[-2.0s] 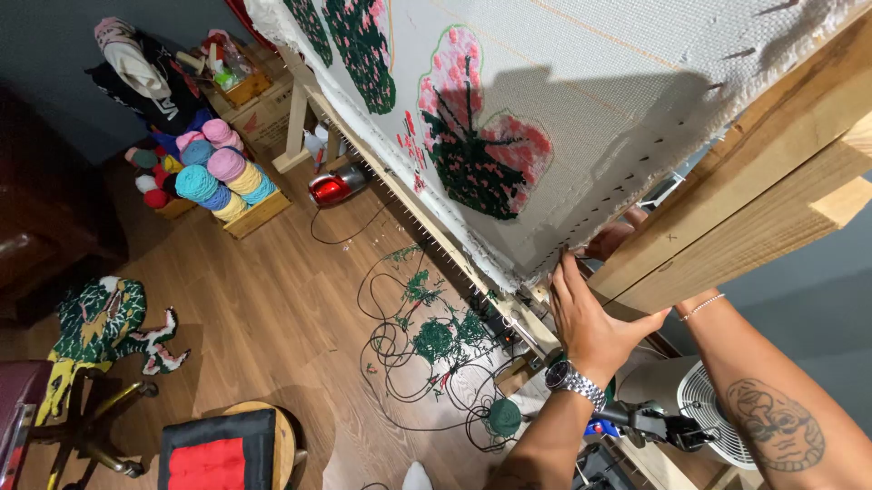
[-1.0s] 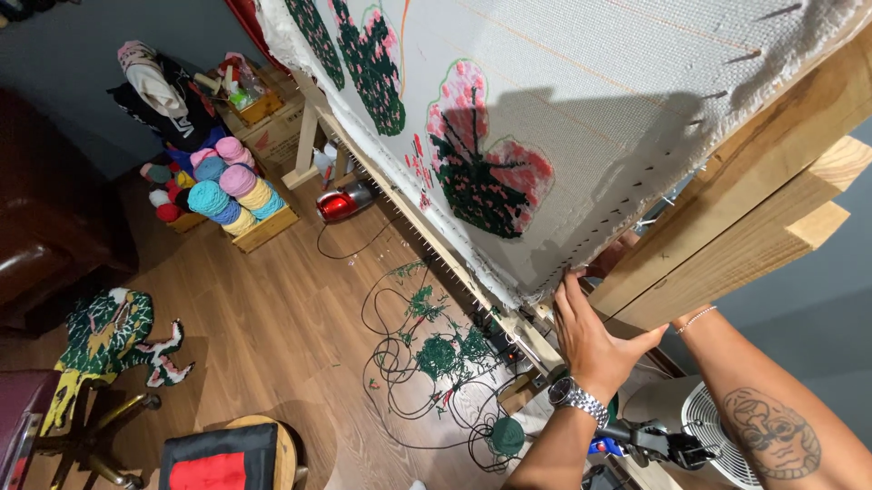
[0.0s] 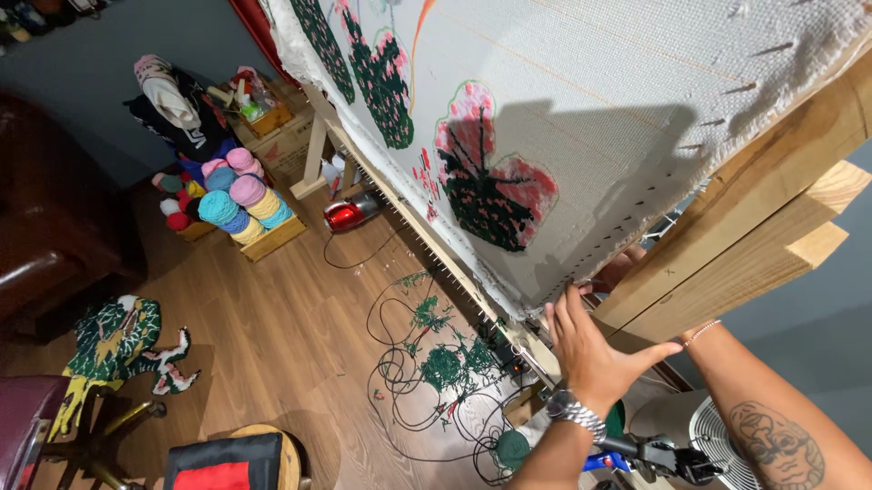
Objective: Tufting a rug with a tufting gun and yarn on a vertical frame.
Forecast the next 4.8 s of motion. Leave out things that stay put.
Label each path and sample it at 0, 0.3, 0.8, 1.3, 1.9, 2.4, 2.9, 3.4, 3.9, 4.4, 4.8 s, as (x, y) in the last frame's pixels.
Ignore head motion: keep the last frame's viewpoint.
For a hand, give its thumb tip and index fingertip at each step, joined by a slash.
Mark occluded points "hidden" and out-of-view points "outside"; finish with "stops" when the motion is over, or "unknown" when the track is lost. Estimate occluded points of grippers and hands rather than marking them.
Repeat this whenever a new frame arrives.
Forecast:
silver and blue tufting gun: (664, 460) (664, 460) (664, 460) (664, 460) (664, 460) (664, 460) (698, 460) (649, 485) (433, 435) (180, 431) (154, 400)
left hand: (675, 346)/(573, 282) (533, 226)/(493, 211) (582, 250)/(551, 212) (554, 261)/(550, 229) (570, 289)/(561, 258) (614, 391)/(608, 376) (652, 446)/(633, 433) (571, 426)/(558, 420) (381, 386)/(376, 393) (226, 359)/(216, 377) (258, 349)/(237, 374)
right hand: (655, 252)/(648, 268) (648, 246)/(609, 242) (645, 251)/(611, 237) (651, 241)/(605, 232) (654, 239)/(642, 221) (778, 378)/(745, 387) outside outside (484, 485)/(479, 481) outside/(234, 445) (526, 436)/(558, 424)

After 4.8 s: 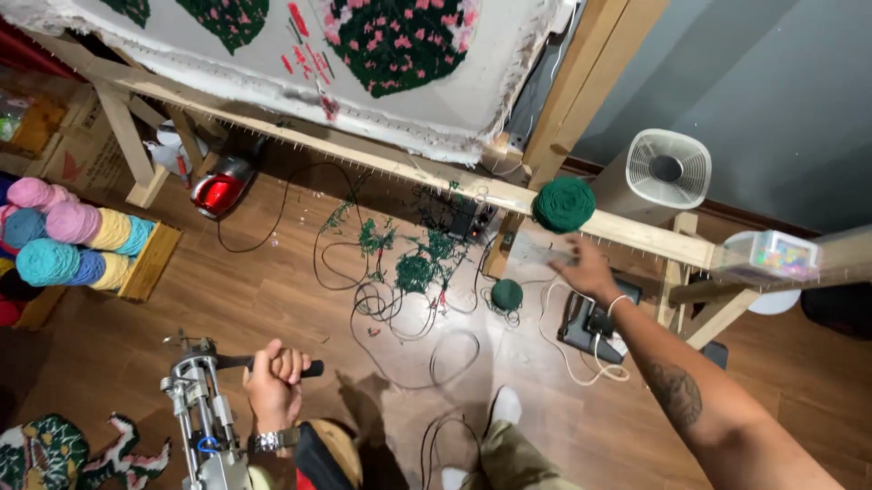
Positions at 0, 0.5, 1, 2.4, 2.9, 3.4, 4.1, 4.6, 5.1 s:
silver and blue tufting gun: (211, 442) (321, 334) (354, 317) (293, 411) (150, 406) (256, 450) (264, 453) (40, 487) outside
large dark green yarn cake: (564, 204) (560, 201) (525, 189) (565, 291) (587, 394) (519, 385) (327, 390) stops
left hand: (272, 344)/(268, 379) (368, 282)/(375, 304) (427, 233)/(449, 229) (428, 318)/(431, 319) (297, 272)/(302, 274) (379, 329)/(380, 337) (383, 323)/(386, 333) (168, 302)/(172, 314) (153, 318)/(155, 334)
right hand: (548, 261)/(564, 237) (548, 225)/(569, 204) (541, 205)/(541, 194) (595, 311)/(575, 276) (596, 399)/(597, 397) (558, 363)/(578, 367) (478, 386)/(488, 378) (769, 389)/(761, 379) (754, 307)/(734, 309)

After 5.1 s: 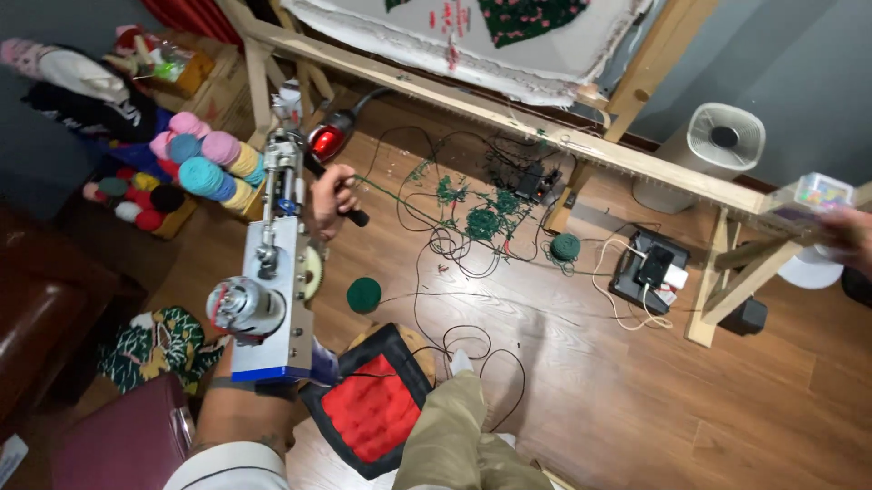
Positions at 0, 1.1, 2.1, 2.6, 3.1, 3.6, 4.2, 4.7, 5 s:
silver and blue tufting gun: (275, 272) (256, 203) (359, 94) (402, 113) (410, 151) (388, 129) (395, 146) (397, 154) (395, 158)
left hand: (346, 168)/(343, 183) (284, 76)/(291, 93) outside (351, 18)/(366, 19) (354, 68)/(368, 70) (357, 41)/(365, 46) (365, 56)/(361, 69) (354, 59)/(371, 64) (364, 63)/(368, 74)
right hand: (831, 204)/(809, 215) outside outside outside outside outside/(344, 1) outside outside outside

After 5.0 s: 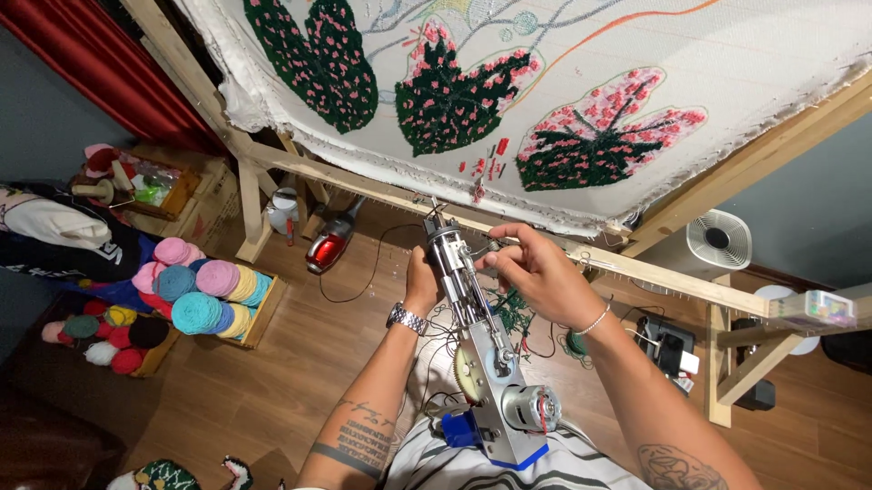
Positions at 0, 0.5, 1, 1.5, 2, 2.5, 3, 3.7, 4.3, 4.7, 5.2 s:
silver and blue tufting gun: (485, 351) (486, 360) (487, 365) (465, 366) (428, 362) (403, 341) (415, 331) (493, 328) (503, 341) (497, 339) (493, 342)
yarn threader with red-pink tassel: (477, 192) (477, 192) (477, 192) (477, 192) (477, 192) (489, 189) (487, 178) (460, 201) (473, 208) (482, 189) (482, 188)
left hand: (439, 249)/(441, 255) (443, 247)/(445, 256) (460, 254)/(472, 252) (449, 252)/(466, 241) (412, 273)/(422, 256) (392, 312)/(409, 300) (400, 281)/(419, 273) (488, 243)/(500, 232) (504, 247)/(514, 226) (495, 246)/(506, 230) (493, 245)/(496, 244)
right hand: (495, 254)/(490, 235) (493, 263)/(486, 252) (508, 214)/(506, 227) (453, 242)/(453, 246) (497, 185)/(492, 189) (504, 156)/(507, 154) (490, 155)/(498, 156) (489, 202)/(479, 201) (503, 196)/(496, 196) (504, 185)/(499, 169) (494, 202)/(494, 193)

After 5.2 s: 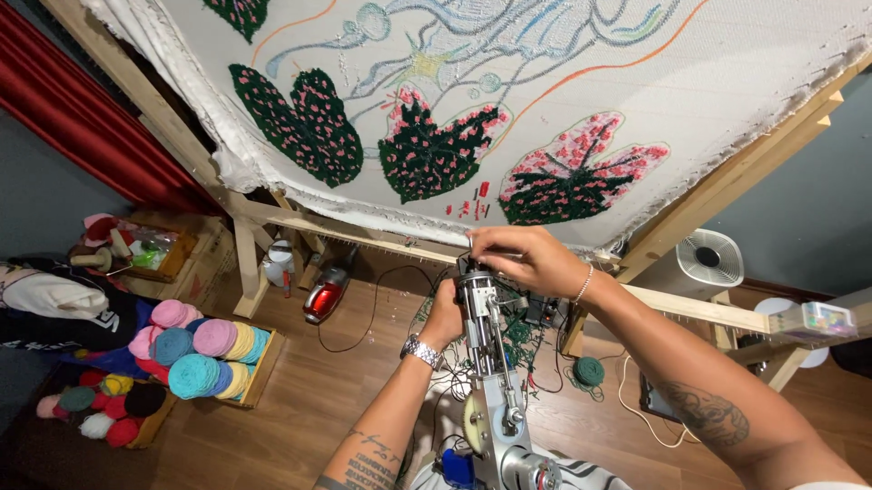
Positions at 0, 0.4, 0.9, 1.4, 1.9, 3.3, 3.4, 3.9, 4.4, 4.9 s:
silver and blue tufting gun: (496, 395) (492, 391) (492, 388) (492, 387) (495, 388) (496, 387) (497, 389) (509, 395) (512, 403) (511, 404)
yarn threader with red-pink tassel: (471, 242) (440, 263) (443, 256) (449, 255) (447, 251) (448, 253) (448, 247) (507, 244) (515, 256) (568, 291)
left hand: (487, 296)/(489, 296) (469, 276)/(486, 263) (474, 280)/(487, 261) (473, 282)/(486, 258) (480, 281)/(492, 257) (476, 279)/(493, 273) (480, 280)/(495, 272) (507, 298)/(514, 282) stops
right hand: (482, 262)/(481, 254) (527, 256)/(519, 246) (528, 292)/(516, 280) (535, 290)/(525, 278) (532, 264)/(527, 256) (500, 263)/(492, 247) (498, 262)/(490, 247) (498, 259)/(483, 226) (515, 259)/(505, 260) (568, 283)/(566, 285)

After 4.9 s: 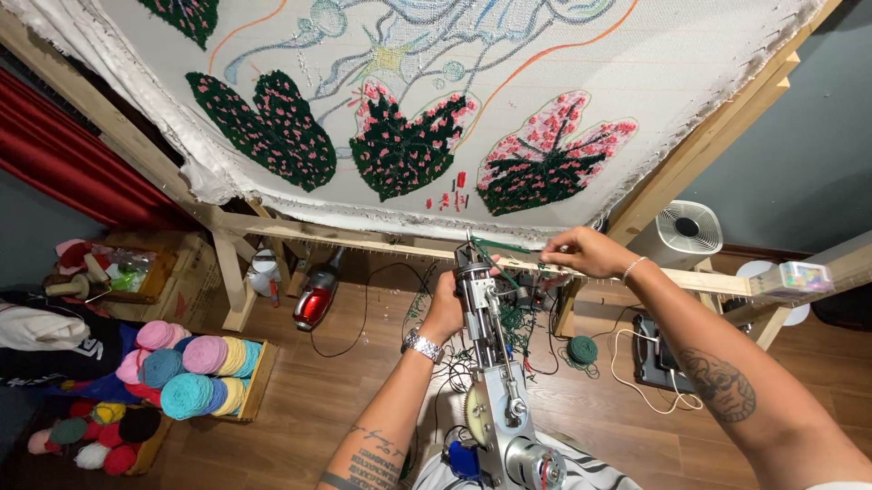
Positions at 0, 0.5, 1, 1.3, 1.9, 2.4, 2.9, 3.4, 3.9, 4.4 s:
silver and blue tufting gun: (499, 385) (492, 375) (495, 368) (490, 364) (507, 342) (515, 338) (523, 336) (528, 337) (520, 336) (521, 337)
yarn threader with red-pink tassel: (545, 268) (537, 282) (523, 280) (572, 278) (649, 167) (631, 177) stops
left hand: (484, 284)/(498, 269) (481, 279)/(490, 262) (481, 277)/(492, 269) (473, 271)/(484, 266) (488, 258)/(486, 261) (481, 253)/(487, 245) (485, 249)/(489, 238) (495, 254)/(493, 239) (483, 254)/(484, 241) (486, 256)/(481, 232)
right hand: (546, 261)/(545, 263) (538, 270)/(534, 273) (514, 267)/(508, 275) (614, 200)/(607, 209) (684, 130)/(684, 132) (586, 179)/(580, 183) (580, 270)/(579, 278) (621, 279)/(626, 280) (655, 287)/(661, 288) (684, 295)/(685, 290)

